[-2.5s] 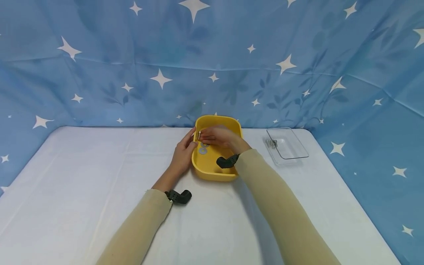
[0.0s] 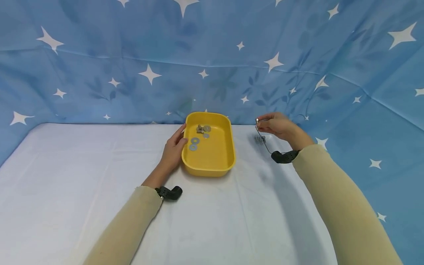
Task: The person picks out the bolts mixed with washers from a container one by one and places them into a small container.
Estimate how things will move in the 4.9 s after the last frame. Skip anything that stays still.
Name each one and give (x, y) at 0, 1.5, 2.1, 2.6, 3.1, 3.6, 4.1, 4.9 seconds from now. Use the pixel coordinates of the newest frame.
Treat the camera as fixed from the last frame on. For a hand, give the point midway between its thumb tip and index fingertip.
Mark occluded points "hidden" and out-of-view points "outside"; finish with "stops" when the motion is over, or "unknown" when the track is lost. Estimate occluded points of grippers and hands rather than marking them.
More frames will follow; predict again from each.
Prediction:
silver bolt: (257, 122) (266, 139) (266, 139) hidden hidden hidden hidden hidden
silver bolt: (200, 132) (200, 132) (200, 132) (200, 132) (200, 132) (200, 132) (194, 133) (189, 135)
right hand: (259, 121) (271, 140) (272, 137) (255, 117) (227, 116) (210, 125) (200, 128) (195, 129)

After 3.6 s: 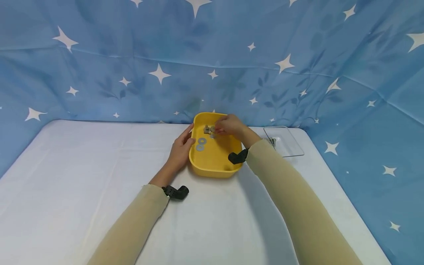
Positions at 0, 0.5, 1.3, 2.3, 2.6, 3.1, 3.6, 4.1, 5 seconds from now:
silver bolt: (208, 132) (202, 133) (197, 135) (198, 132) (203, 128) (225, 127) (267, 125) (276, 139) (274, 143)
right hand: (218, 126) (208, 129) (203, 130) (200, 128) (205, 127) (228, 124) (269, 123) (279, 137) (276, 141)

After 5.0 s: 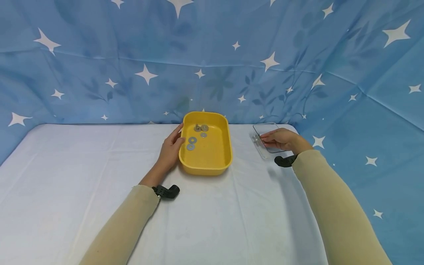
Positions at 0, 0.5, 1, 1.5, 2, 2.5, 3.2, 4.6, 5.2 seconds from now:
short silver bolt: (197, 127) (197, 127) (197, 127) (197, 127) (197, 127) (188, 130) (187, 131) (219, 118) (254, 121)
right hand: (265, 138) (261, 125) (236, 116) (213, 120) (203, 124) (195, 126) (190, 127) (223, 116) (257, 120)

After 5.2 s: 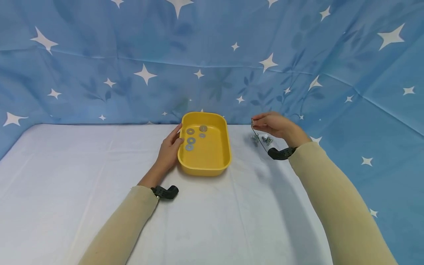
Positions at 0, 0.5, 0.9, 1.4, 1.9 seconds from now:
short silver bolt: (252, 121) (264, 132) (263, 138) (260, 141) hidden
right hand: (256, 120) (267, 130) (265, 138) (263, 140) (266, 135)

